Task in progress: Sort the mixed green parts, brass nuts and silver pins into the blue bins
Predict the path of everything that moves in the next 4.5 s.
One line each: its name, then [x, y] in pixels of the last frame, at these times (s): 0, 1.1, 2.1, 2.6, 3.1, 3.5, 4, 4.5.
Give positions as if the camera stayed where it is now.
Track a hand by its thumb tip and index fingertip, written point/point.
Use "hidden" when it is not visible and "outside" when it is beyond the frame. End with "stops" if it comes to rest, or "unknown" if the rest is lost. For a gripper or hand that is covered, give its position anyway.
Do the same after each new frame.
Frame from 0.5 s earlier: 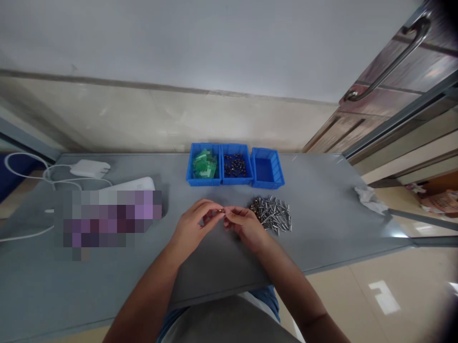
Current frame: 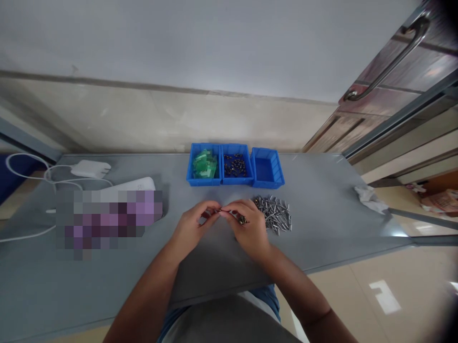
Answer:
small metal pin: hidden hidden hidden hidden [237, 200] [234, 202] [224, 213] [222, 212]
right hand: [225, 213]/[221, 212] [240, 216]/[240, 212] [240, 221]/[237, 218] [241, 213]/[236, 213] [244, 204]/[235, 201] [237, 208]/[232, 202] [225, 219]/[223, 212] [226, 217]/[225, 210]

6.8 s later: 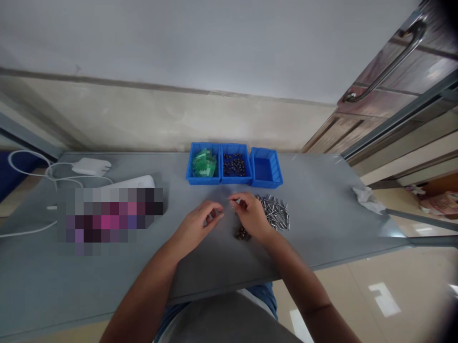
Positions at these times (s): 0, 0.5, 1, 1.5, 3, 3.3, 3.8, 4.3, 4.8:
small metal pin: [230, 199] [225, 211] [222, 206] [220, 208] hidden hidden hidden hidden hidden
small metal pin: hidden hidden hidden hidden hidden hidden [233, 201] [222, 209] [223, 211]
right hand: [234, 203]/[228, 200] [228, 209]/[225, 210] [226, 212]/[225, 204] [225, 212]/[222, 207] [239, 211]/[240, 210] [240, 210]/[241, 207] [237, 203]/[231, 200] [226, 207]/[224, 206] [224, 212]/[221, 213]

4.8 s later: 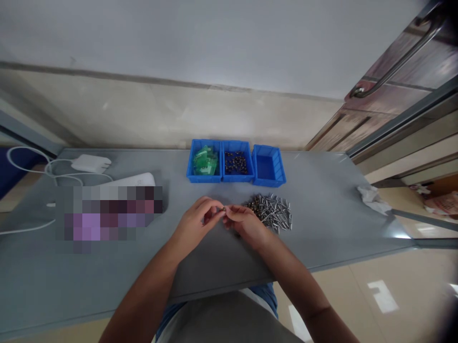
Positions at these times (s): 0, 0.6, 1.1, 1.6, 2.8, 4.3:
small metal pin: hidden hidden hidden hidden [243, 206] [227, 211]
right hand: [225, 211]/[222, 213] [227, 211]/[221, 210] [226, 212]/[225, 220] [249, 185]/[248, 179] [246, 207]/[244, 207] [230, 211]/[228, 212]

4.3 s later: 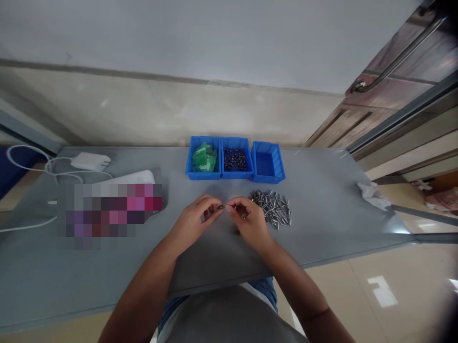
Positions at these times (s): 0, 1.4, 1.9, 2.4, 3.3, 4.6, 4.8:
small metal pin: hidden hidden hidden [227, 198] [219, 206] hidden hidden
right hand: [229, 207]/[226, 208] [244, 210]/[242, 203] [246, 207]/[239, 204] [230, 202]/[227, 198] [223, 211]/[221, 204] [238, 211]/[233, 211] [234, 212]/[232, 209]

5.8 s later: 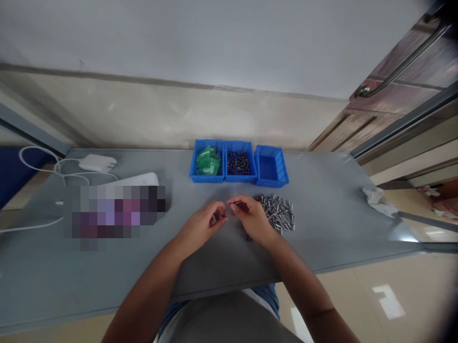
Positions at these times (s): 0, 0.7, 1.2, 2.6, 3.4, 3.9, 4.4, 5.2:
small metal pin: hidden hidden hidden hidden hidden hidden [238, 198] [227, 208]
left hand: [227, 220]/[227, 214] [225, 213]/[226, 210] stops
right hand: [233, 206]/[227, 204] [229, 211]/[226, 211] [227, 213]/[223, 212] [231, 210]/[229, 206] unknown

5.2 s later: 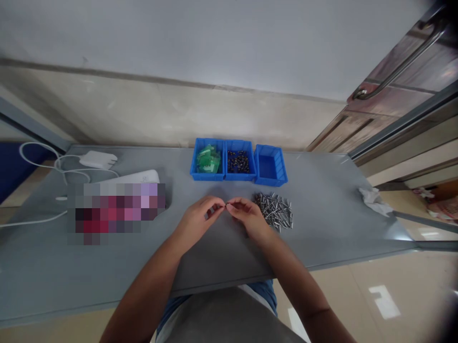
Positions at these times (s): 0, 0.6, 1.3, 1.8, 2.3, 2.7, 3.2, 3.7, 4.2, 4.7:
small metal pin: [226, 205] [224, 207] [226, 208] [223, 208] [281, 163] hidden hidden hidden hidden hidden
small metal pin: hidden hidden hidden hidden hidden hidden [238, 208] [238, 207] [238, 206] [230, 201]
right hand: [228, 207]/[228, 204] [228, 210]/[226, 205] [227, 210]/[224, 209] [225, 210]/[226, 207] [282, 178]/[291, 165] [244, 218]/[245, 213] [243, 208]/[242, 206] [243, 209]/[241, 206] [242, 208]/[240, 206] [235, 204]/[230, 202]

